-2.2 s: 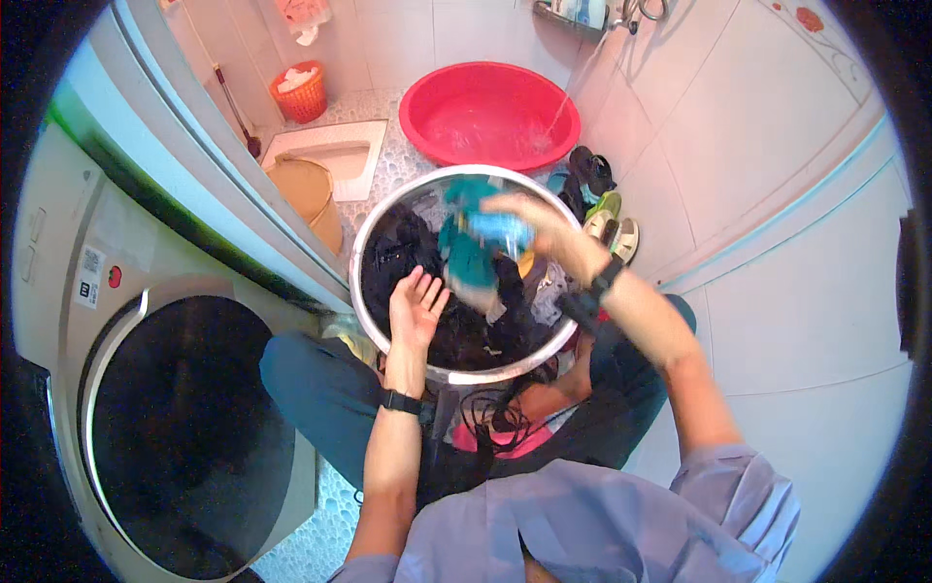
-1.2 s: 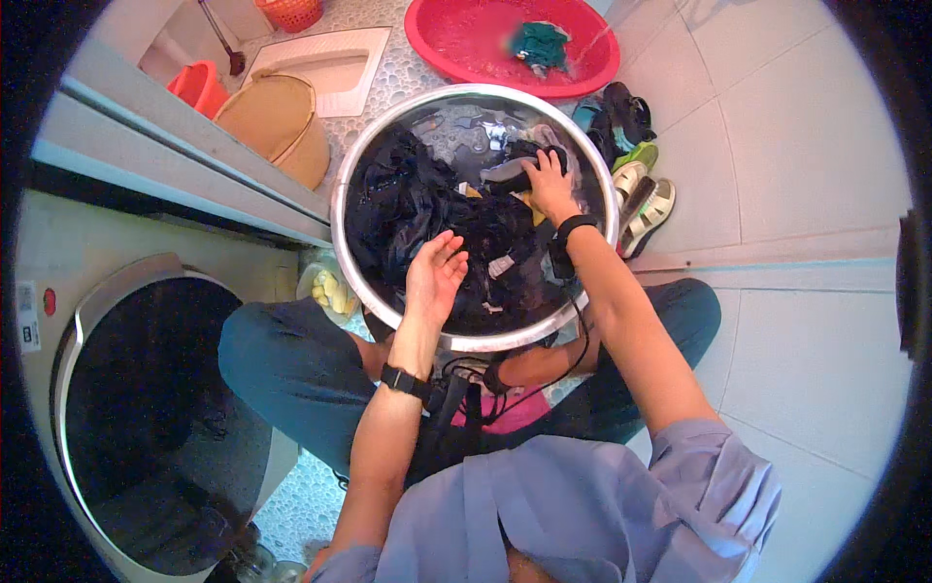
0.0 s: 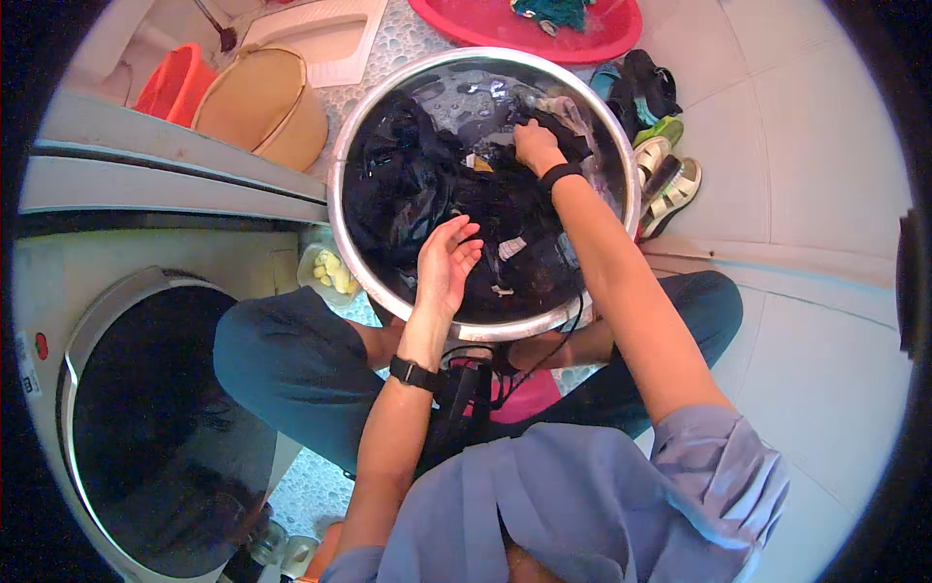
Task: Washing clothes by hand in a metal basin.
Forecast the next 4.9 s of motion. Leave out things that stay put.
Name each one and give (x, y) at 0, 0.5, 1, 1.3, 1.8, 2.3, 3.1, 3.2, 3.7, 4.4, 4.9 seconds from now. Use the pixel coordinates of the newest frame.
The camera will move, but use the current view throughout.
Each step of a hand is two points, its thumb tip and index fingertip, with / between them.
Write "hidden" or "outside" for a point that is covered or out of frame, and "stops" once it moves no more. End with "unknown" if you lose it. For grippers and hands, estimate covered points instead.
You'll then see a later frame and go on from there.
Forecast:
black sock: (515, 128) (536, 103) (497, 98) (469, 132) (494, 131) (469, 226) (481, 220) (482, 212) (455, 259) (486, 234) (494, 239)
left hand: (455, 224)/(465, 219) (451, 221)/(461, 216) (468, 213)/(479, 210) (451, 221)/(459, 218) (460, 213)/(469, 207) (441, 189)/(490, 182) (450, 197)/(464, 189) (465, 203)/(472, 193) (436, 196)/(477, 207) (472, 212)/(495, 207) (471, 205)/(493, 201)
right hand: (520, 141)/(522, 137) (544, 80)/(544, 89) (522, 92)/(517, 86) (484, 145)/(471, 123) (503, 132)/(510, 120) (445, 260)/(461, 252) (487, 246)/(495, 231) (499, 223)/(502, 211) (438, 282)/(442, 255) (477, 205)/(485, 207) (489, 202)/(478, 200)

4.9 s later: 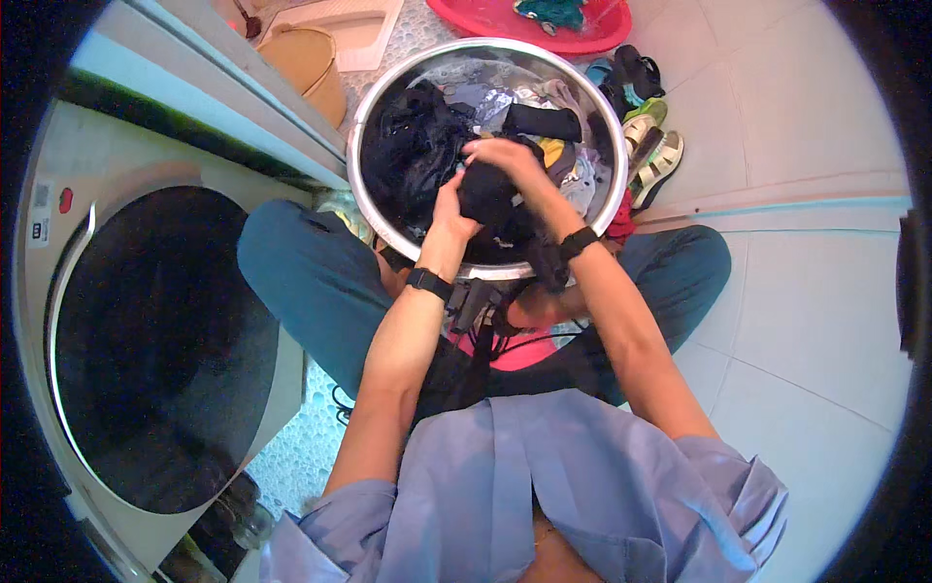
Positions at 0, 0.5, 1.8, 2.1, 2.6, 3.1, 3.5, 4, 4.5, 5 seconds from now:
black sock: (485, 191) (452, 202) (451, 209) (470, 187) (480, 177) (480, 205) (470, 211) (465, 181) (452, 192) (457, 106)
left hand: (465, 166)/(484, 162) (442, 177)/(455, 172) (440, 195)/(440, 191) (458, 172)/(463, 170) (437, 159)/(453, 158) (460, 168)/(478, 165) (453, 172)/(471, 172) (426, 157)/(439, 154) (429, 161)/(447, 153) (417, 164)/(433, 164)
right hand: (480, 149)/(470, 152) (453, 178)/(457, 185) (461, 480)/(426, 447) (467, 189)/(463, 151) (515, 139)/(501, 144) (464, 166)/(476, 177) (457, 174)/(471, 183) (497, 180)/(489, 167) (424, 151)/(441, 157) (472, 109)/(476, 86)

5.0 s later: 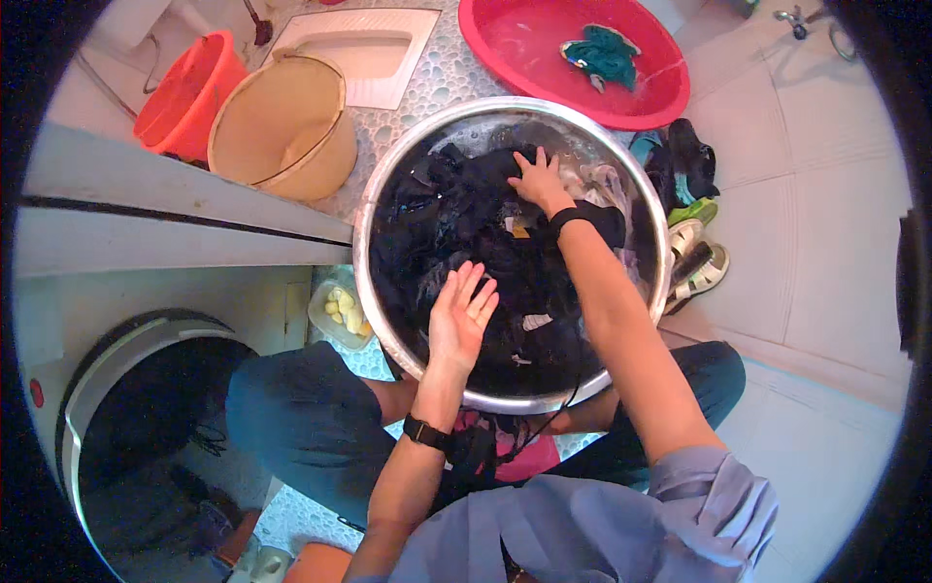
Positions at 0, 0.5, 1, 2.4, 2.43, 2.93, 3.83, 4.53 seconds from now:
black sock: (498, 172) (527, 199) (503, 347) (519, 185) (515, 187) (542, 306) (558, 352) (524, 329)
left hand: (450, 274)/(467, 264) (461, 279)/(475, 271) (457, 253)/(499, 252) (468, 278)/(485, 268) (469, 280)/(486, 270) (485, 261)/(511, 256) (526, 320)/(552, 315) (547, 312)/(543, 311)
right hand: (514, 180)/(522, 151) (532, 185)/(537, 174) (507, 352)/(510, 336) (526, 196)/(526, 183) (526, 196)/(525, 187) (548, 293)/(540, 275) (593, 274)/(535, 267) (505, 268)/(505, 255)

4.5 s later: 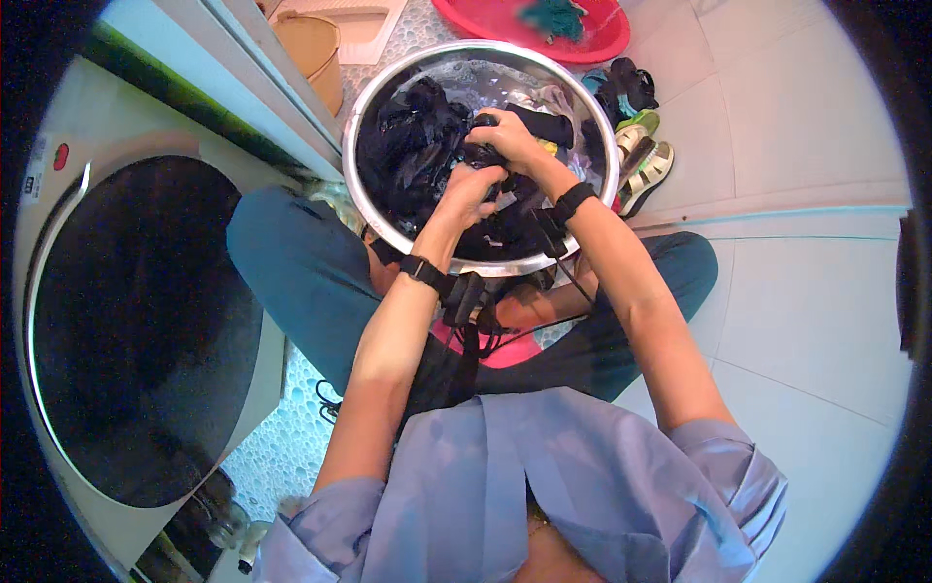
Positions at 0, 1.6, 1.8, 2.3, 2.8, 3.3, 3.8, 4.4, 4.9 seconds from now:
black sock: (482, 152) (464, 180) (456, 183) (536, 74) (542, 30) stops
white printed shirt: hidden hidden hidden hidden (525, 108) (529, 101) (525, 45) (488, 102) (497, 105)
left hand: (506, 172)/(503, 176) (497, 199)/(495, 202) (485, 200)/(470, 200) (471, 156)/(462, 157) (478, 181)/(476, 182) (488, 173)/(487, 176) (493, 172)/(494, 176) (466, 175)/(469, 177) (453, 142)/(462, 153)
right hand: (467, 137)/(467, 131) (458, 169)/(456, 160) (447, 176)/(455, 161) (550, 60)/(540, 56) (512, 113)/(511, 104) (530, 100)/(538, 93) (550, 19)/(547, 10) (475, 135)/(469, 116) (503, 107)/(499, 95)

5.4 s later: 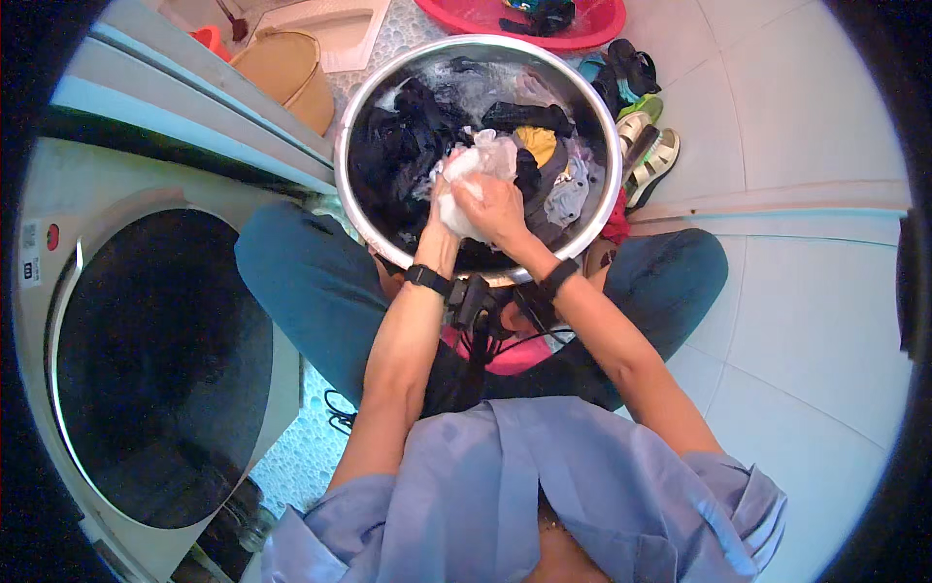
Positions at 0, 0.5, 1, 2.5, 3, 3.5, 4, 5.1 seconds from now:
white printed shirt: (478, 178) (477, 191) (468, 200) (462, 172) (482, 186) (483, 179) (477, 183) (482, 201)
left hand: (448, 152)/(481, 150) (444, 184)/(450, 173) (404, 169)/(408, 162) (376, 161)/(389, 159) (408, 136)/(435, 148) (421, 139)/(442, 135) (417, 192)/(431, 199) (451, 173)/(452, 168)
right hand: (455, 195)/(465, 191) (511, 204)/(519, 204) (493, 205)/(503, 191) (523, 178)/(528, 148) (449, 182)/(450, 148) (481, 125)/(482, 130) (386, 230)/(408, 228) (472, 162)/(491, 170)

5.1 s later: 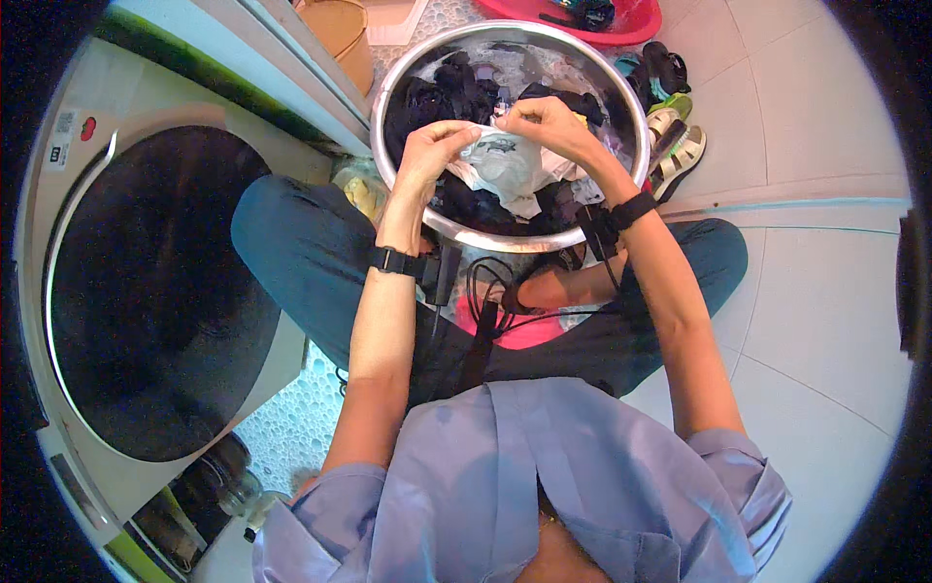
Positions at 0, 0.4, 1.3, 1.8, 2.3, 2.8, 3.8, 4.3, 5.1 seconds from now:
white printed shirt: (507, 165) (504, 166) (516, 164) (508, 155) (509, 157) (505, 158) (525, 159) (512, 164) (501, 159)
left hand: (478, 134)/(480, 132) (472, 134)/(468, 130) (466, 169)/(464, 161) (468, 132)/(467, 140) (460, 120)/(466, 125) (445, 117)/(456, 124) (498, 141)/(513, 143) (458, 123)/(475, 141) (424, 125)/(428, 124)
right hand: (499, 124)/(518, 136) (491, 136)/(505, 146) (548, 138)/(559, 128) (552, 131)/(542, 120) (520, 136)/(517, 131) (504, 133)/(500, 137) (486, 121)/(494, 135) (507, 101)/(509, 127) (510, 118)/(508, 120)

